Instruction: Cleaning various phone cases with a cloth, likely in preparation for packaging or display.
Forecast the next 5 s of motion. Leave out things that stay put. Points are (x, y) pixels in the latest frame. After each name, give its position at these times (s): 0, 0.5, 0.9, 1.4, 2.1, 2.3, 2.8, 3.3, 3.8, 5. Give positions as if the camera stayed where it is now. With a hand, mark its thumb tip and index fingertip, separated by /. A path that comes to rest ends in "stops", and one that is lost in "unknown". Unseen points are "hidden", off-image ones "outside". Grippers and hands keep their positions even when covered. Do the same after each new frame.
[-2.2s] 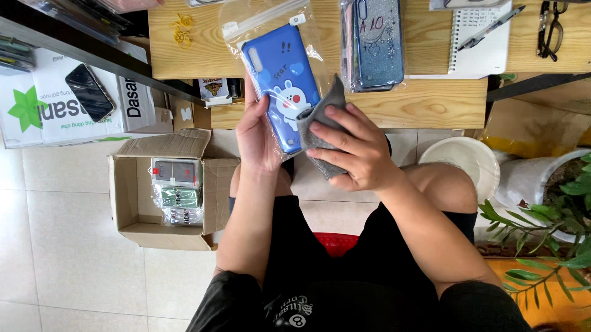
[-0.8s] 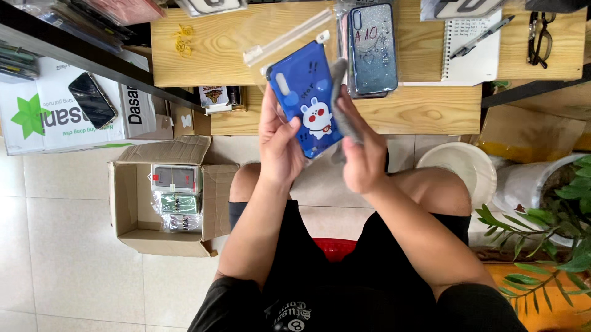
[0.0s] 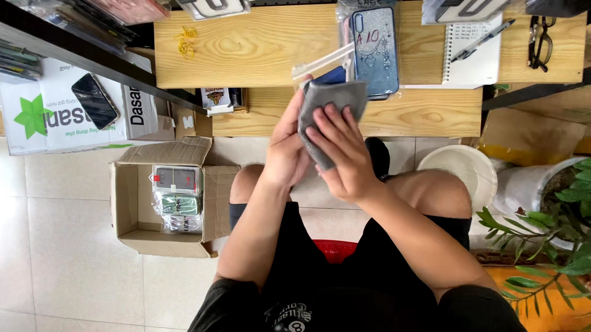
blue bunny phone case in clear zip bag: (331, 101) (339, 118) (334, 143) (334, 148) (335, 156) (334, 154) (335, 160) (336, 165) (337, 170) (316, 136)
gray cleaning cloth: (331, 118) (348, 103) (337, 118) (338, 118) (387, 113) (393, 101) (335, 121) (366, 138) (359, 120) (378, 115)
left hand: (313, 131)/(301, 85) (328, 151)/(323, 99) (339, 150)/(339, 121) (335, 146)/(346, 133) (327, 150)/(341, 108) (329, 147)/(333, 98) (339, 159)/(351, 132) (336, 167)/(365, 143) (338, 156)/(353, 127) (298, 124)/(318, 96)
right hand: (317, 162)/(307, 129) (328, 146)/(323, 109) (334, 158)/(320, 130) (320, 160)/(309, 125) (420, 98)/(397, 101) (410, 119)/(396, 85) (321, 160)/(312, 130) (380, 108)/(353, 104) (336, 154)/(324, 119) (428, 96)/(396, 78)

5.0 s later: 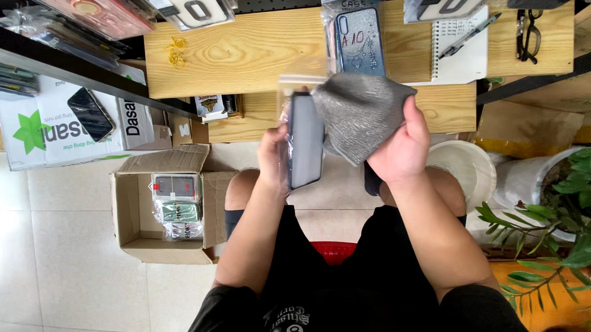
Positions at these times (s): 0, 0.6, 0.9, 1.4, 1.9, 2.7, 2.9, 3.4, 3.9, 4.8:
blue bunny phone case in clear zip bag: (304, 138) (278, 146) (301, 145) (290, 132) (310, 145) (312, 154) (298, 152) (270, 133) (291, 143) (248, 127)
gray cleaning cloth: (362, 115) (368, 115) (364, 124) (368, 114) (310, 120) (322, 108) (310, 122) (311, 168) (312, 107) (287, 165)
left hand: (285, 128)/(305, 99) (250, 136)/(288, 90) (269, 135)/(271, 140) (271, 127)/(277, 76) (266, 126)/(305, 106) (291, 153)/(300, 108) (279, 149)/(291, 87) (245, 126)/(243, 69) (266, 132)/(265, 79) (212, 112)/(223, 77)
right hand: (409, 94)/(378, 77) (407, 91)/(377, 75) (392, 93)/(359, 83) (373, 103)/(364, 115) (296, 168)/(283, 133) (315, 147)/(308, 110) (300, 168)/(288, 131) (331, 173)/(302, 159) (315, 147)/(313, 105) (289, 208)/(270, 182)

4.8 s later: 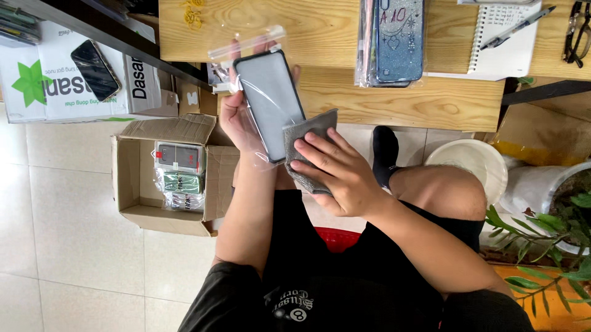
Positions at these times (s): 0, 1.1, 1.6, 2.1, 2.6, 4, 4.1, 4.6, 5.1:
blue bunny phone case in clear zip bag: (272, 104) (341, 95) (360, 93) (334, 116) (328, 134) (317, 108) (313, 105) (337, 123) (340, 127)
gray cleaning cloth: (310, 149) (337, 132) (358, 119) (339, 128) (335, 132) (334, 114) (338, 114) (354, 88) (339, 106)
left hand: (235, 83)/(249, 44) (299, 119)/(316, 65) (322, 166)/(334, 96) (288, 108)/(317, 60) (295, 119)/(310, 63) (253, 96)/(274, 51) (245, 92)/(264, 46) (319, 123)/(353, 94) (295, 114)/(340, 96)
right hand: (309, 195)/(290, 165) (327, 182)/(303, 141) (348, 157)/(327, 114) (328, 186)/(298, 141) (314, 177)/(300, 132) (311, 149)/(305, 119) (324, 142)/(315, 116) (328, 126)/(332, 85) (319, 163)/(312, 116)

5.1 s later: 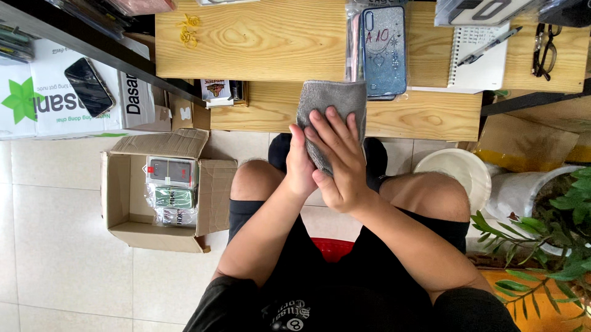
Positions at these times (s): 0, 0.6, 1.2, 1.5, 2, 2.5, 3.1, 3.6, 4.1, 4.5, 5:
blue bunny phone case in clear zip bag: (334, 140) (337, 145) (341, 166) (343, 162) (346, 156) (341, 149) (335, 141) (323, 133) (323, 134) (324, 137) (356, 95)
gray cleaning cloth: (332, 120) (396, 128) (364, 106) (340, 125) (369, 108) (344, 123) (415, 107) (458, 55) (431, 50) (433, 56) (448, 50)
left hand: (291, 128)/(332, 111) (284, 111)/(322, 76) (343, 172)/(358, 111) (347, 160)/(361, 123) (343, 148)/(351, 107) (337, 141)/(343, 100) (310, 112)/(298, 71) (300, 100)/(305, 91) (299, 100)/(302, 92) (302, 102)/(305, 95) (329, 51)/(327, 47)
right hand: (315, 174)/(307, 130) (378, 150)/(359, 110) (357, 148)/(348, 103) (322, 176)/(311, 135) (364, 132)/(358, 96) (322, 175)/(308, 137) (469, 81)/(440, 80) (496, 53)/(474, 43) (426, 63)/(420, 73) (443, 65)/(444, 71) (364, 116)/(367, 105)

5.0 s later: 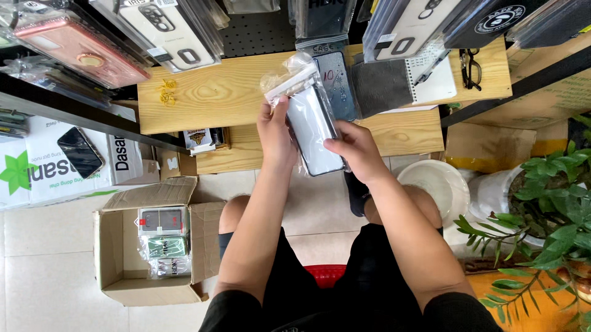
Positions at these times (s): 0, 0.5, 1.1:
blue bunny phone case in clear zip bag: (312, 127) (336, 87) (332, 91)
left hand: (284, 95)/(282, 92) (312, 100)/(313, 93) (330, 111)/(313, 97)
right hand: (322, 144)/(323, 134) (317, 107)/(329, 87) (346, 85)/(359, 78)

